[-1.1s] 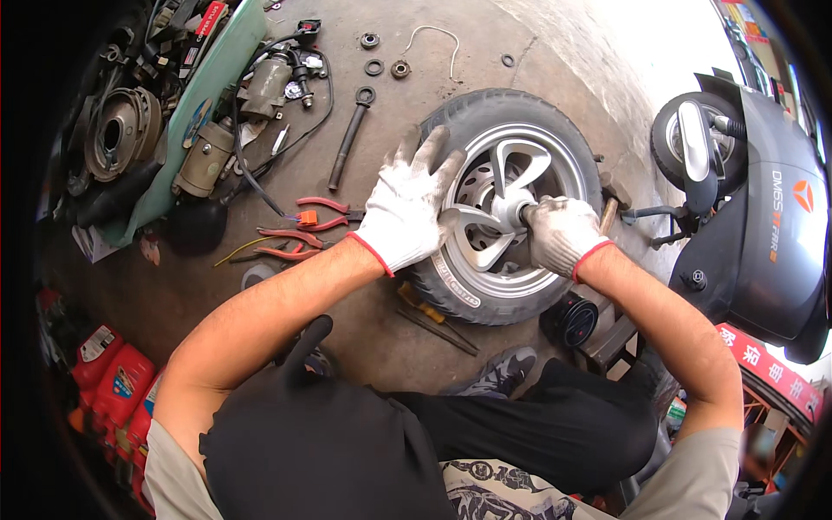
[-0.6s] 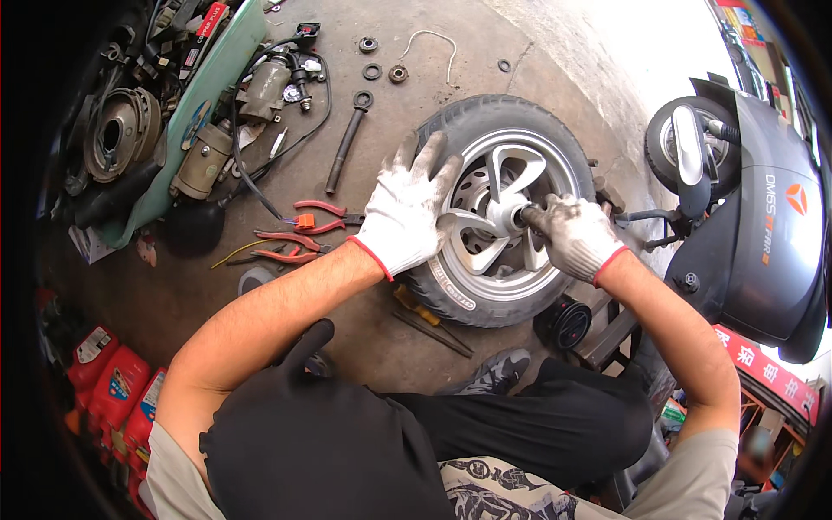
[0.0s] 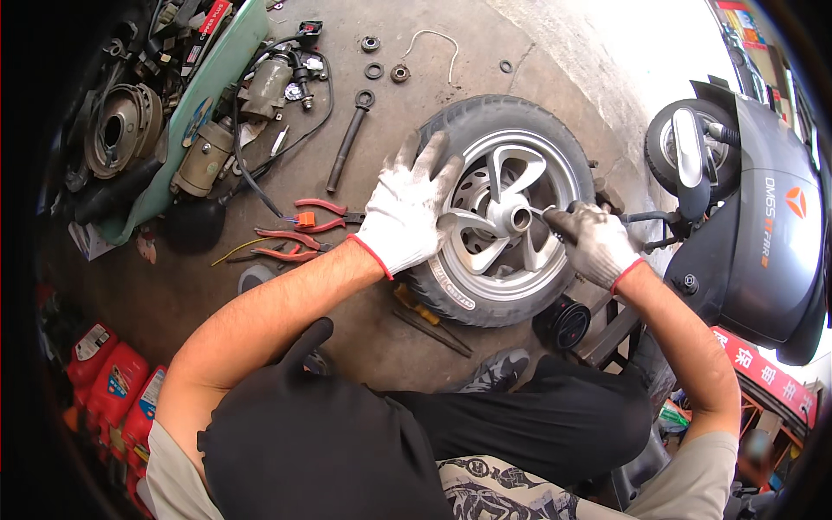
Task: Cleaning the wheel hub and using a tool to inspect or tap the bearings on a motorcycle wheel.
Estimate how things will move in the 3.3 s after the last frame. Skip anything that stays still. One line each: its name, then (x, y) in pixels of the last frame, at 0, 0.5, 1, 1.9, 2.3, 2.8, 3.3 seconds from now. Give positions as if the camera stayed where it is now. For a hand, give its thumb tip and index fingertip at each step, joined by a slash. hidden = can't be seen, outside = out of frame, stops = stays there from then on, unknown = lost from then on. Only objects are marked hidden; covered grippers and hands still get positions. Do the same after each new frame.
dirty white rag: (573, 208) (538, 235) (503, 261) (551, 217) (514, 260) (553, 218) (512, 254)
right hand: (566, 231)/(551, 213) (534, 237)/(530, 228) (523, 241)/(520, 215) (539, 234)/(536, 223) (528, 234)/(511, 214) (536, 239)/(524, 227) (532, 236)/(515, 221)

